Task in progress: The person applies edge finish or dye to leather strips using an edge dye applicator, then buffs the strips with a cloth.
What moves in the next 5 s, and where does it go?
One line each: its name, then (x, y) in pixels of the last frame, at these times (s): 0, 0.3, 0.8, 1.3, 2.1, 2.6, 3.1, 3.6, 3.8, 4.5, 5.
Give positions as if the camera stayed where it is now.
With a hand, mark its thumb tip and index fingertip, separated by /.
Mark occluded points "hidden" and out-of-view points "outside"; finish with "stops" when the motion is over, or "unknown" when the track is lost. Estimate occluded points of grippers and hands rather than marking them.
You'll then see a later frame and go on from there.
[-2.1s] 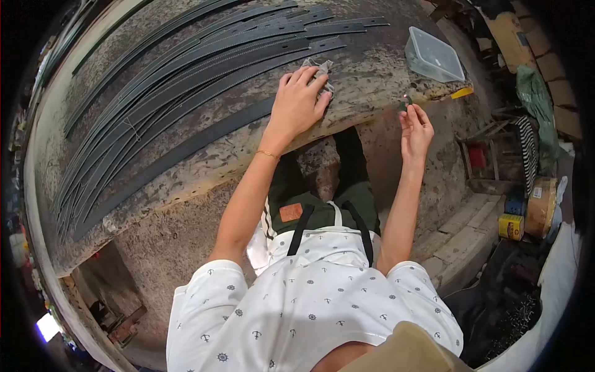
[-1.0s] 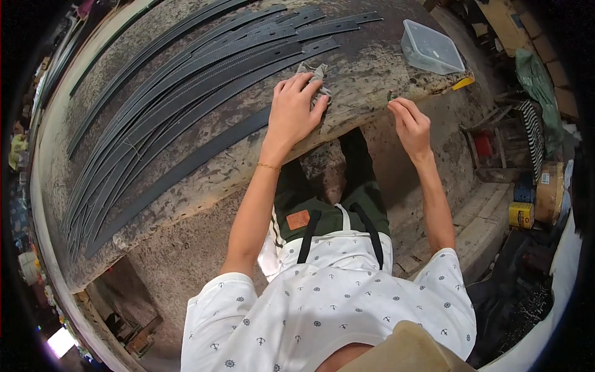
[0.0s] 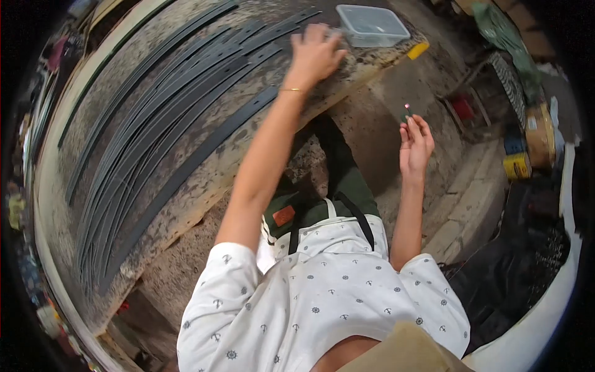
crumpled grey cloth: (331, 39) (309, 48) stops
dark stitched leather strip: (191, 165) (189, 166) (172, 187) (178, 179) (187, 173) (183, 174) (172, 182) (187, 173) (197, 169) (209, 162) (205, 162)
small green edge dye applicator: (407, 114) (397, 109) (378, 115) (363, 117) (366, 119) (354, 110) (287, 64) (284, 85) (294, 92) (326, 94) (397, 111)
left hand: (341, 52)/(338, 31) (284, 102)/(273, 85) (260, 95)/(258, 90) (281, 102)/(280, 96) (285, 112)/(285, 104) (267, 86)/(264, 80) (238, 74)/(239, 77) (262, 90)/(262, 92) (272, 100)/(270, 99) (286, 108)/(288, 102) (283, 106)/(281, 104)
right hand: (412, 118)/(413, 114) (404, 114)/(404, 107) (385, 119)/(384, 113) (370, 118)/(370, 113) (372, 121)/(371, 117) (360, 110)/(359, 105) (296, 63)/(293, 59) (291, 80)/(289, 74) (299, 88)/(297, 81) (331, 91)/(331, 84) (402, 106)/(401, 103)

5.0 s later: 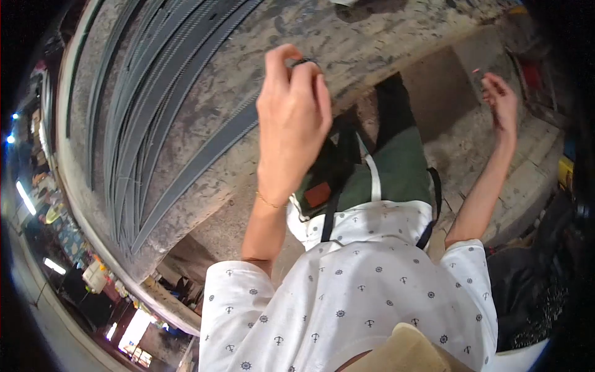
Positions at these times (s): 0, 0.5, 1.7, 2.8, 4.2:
small green edge dye applicator: (481, 81) (410, 47) (408, 60) (362, 71) (338, 79)
right hand: (490, 79)/(488, 71) (423, 46)/(420, 37) (417, 60)/(421, 53) (370, 72)/(374, 64) (347, 76)/(347, 72)

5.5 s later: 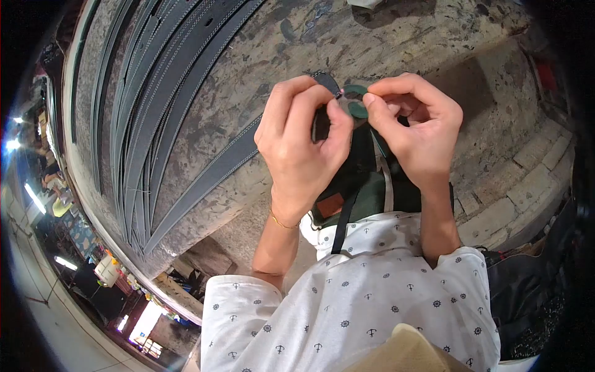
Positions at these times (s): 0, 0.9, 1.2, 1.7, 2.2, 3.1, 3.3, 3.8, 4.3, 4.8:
crumpled grey cloth: (366, 3) (347, 60) (322, 75) (292, 75) (281, 82) (289, 82) stops
dark stitched leather strip: (226, 164) (202, 179) stops
small green edge dye applicator: (357, 100) (511, 89) (452, 74) (431, 68) (348, 86) (342, 85) stops
left hand: (327, 99)/(324, 94) (328, 112)/(344, 85) (317, 126)/(306, 115) (301, 119)/(293, 84) (283, 107)/(259, 68) (293, 106)/(260, 81) stops
right hand: (367, 97)/(368, 89) (520, 99)/(521, 83) (463, 81)/(462, 69) (441, 67)/(436, 44) (355, 79)/(350, 74) (346, 76)/(341, 72) (348, 75)/(343, 69) (349, 75)/(342, 68) (347, 75)/(341, 71) (344, 76)/(340, 73)

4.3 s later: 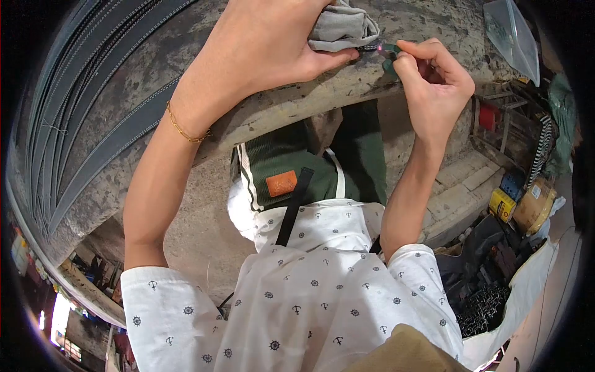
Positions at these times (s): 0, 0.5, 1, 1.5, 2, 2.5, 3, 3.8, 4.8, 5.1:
crumpled grey cloth: (342, 27) (342, 28) (342, 27) (342, 27) (388, 37) (380, 36) (379, 27) outside outside outside
small green edge dye applicator: (390, 57) (389, 56) (391, 56) (392, 55) (463, 67) (463, 68) (465, 69) (457, 65) (442, 48) (407, 26)
left hand: (341, 50)/(330, 8) (341, 50)/(332, 9) (341, 50)/(329, 9) (343, 49)/(333, 9) (366, 77)/(391, 50) (355, 65)/(378, 45) (372, 67)/(396, 48) (328, 50)/(378, 47) (341, 47)/(380, 32) outside
right hand: (398, 51)/(398, 45) (398, 50)/(397, 46) (400, 50)/(400, 46) (402, 50)/(399, 41) (474, 71)/(469, 59) (474, 74)/(472, 59) (475, 78)/(477, 62) (469, 72)/(470, 58) (458, 52)/(456, 40) (422, 23)/(421, 13)

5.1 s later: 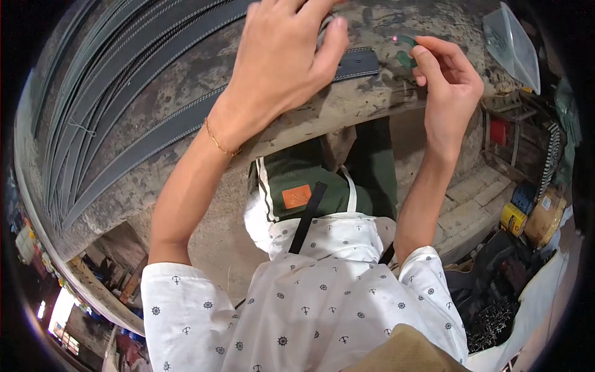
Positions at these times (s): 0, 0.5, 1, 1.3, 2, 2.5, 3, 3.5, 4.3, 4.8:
crumpled grey cloth: (321, 28) (326, 18) (328, 18) (328, 20) (329, 20) (328, 19) (329, 20) (328, 18) (370, 43) (373, 48)
small green edge dye applicator: (406, 50) (386, 53) (389, 52) (386, 55) (385, 56) (386, 53) (384, 55) (387, 53) (448, 37) (486, 94)
left hand: (337, 28)/(342, 6) (320, 20)/outside (321, 21)/outside (321, 22)/outside (322, 22)/outside (322, 22)/outside (322, 21)/outside (324, 21)/outside (370, 69)/(372, 52) (372, 69)/(372, 56)
right hand: (419, 47)/(418, 37) (396, 47)/(392, 38) (398, 46)/(395, 37) (395, 48)/(392, 39) (395, 49)/(392, 39) (396, 47)/(393, 36) (394, 47)/(390, 38) (395, 47)/(392, 38) (460, 46)/(454, 31) (492, 103)/(492, 92)

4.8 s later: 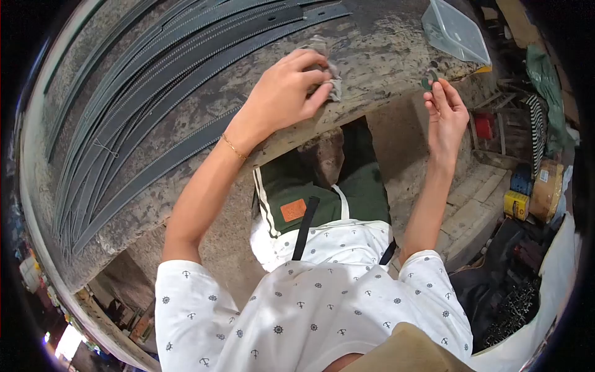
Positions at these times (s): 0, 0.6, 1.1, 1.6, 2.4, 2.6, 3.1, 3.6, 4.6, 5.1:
crumpled grey cloth: (324, 70) (309, 67) (309, 67) (311, 67) (437, 90) (377, 51) (321, 75) (245, 66) (239, 73) (239, 75)
small green edge dye applicator: (430, 80) (442, 73) (402, 82) (435, 97) (470, 118) (471, 127) (381, 42) (358, 42) (335, 74) (335, 74)
left hand: (326, 85)/(324, 75) (313, 64)/(304, 60) (314, 65)/(304, 60) (315, 65)/(305, 60) (423, 109)/(437, 97) (376, 77)/(382, 60) (325, 86)/(319, 73) (306, 90)/(326, 73) (315, 95)/(307, 72) (314, 95)/(307, 74)
right hand: (436, 84)/(436, 77) (441, 79)/(447, 70) (409, 98)/(404, 87) (441, 97)/(439, 94) (471, 123)/(469, 124) (474, 136)/(473, 134) (397, 47)/(397, 41) (367, 44)/(366, 35) (342, 67)/(339, 65) (343, 68)/(339, 64)

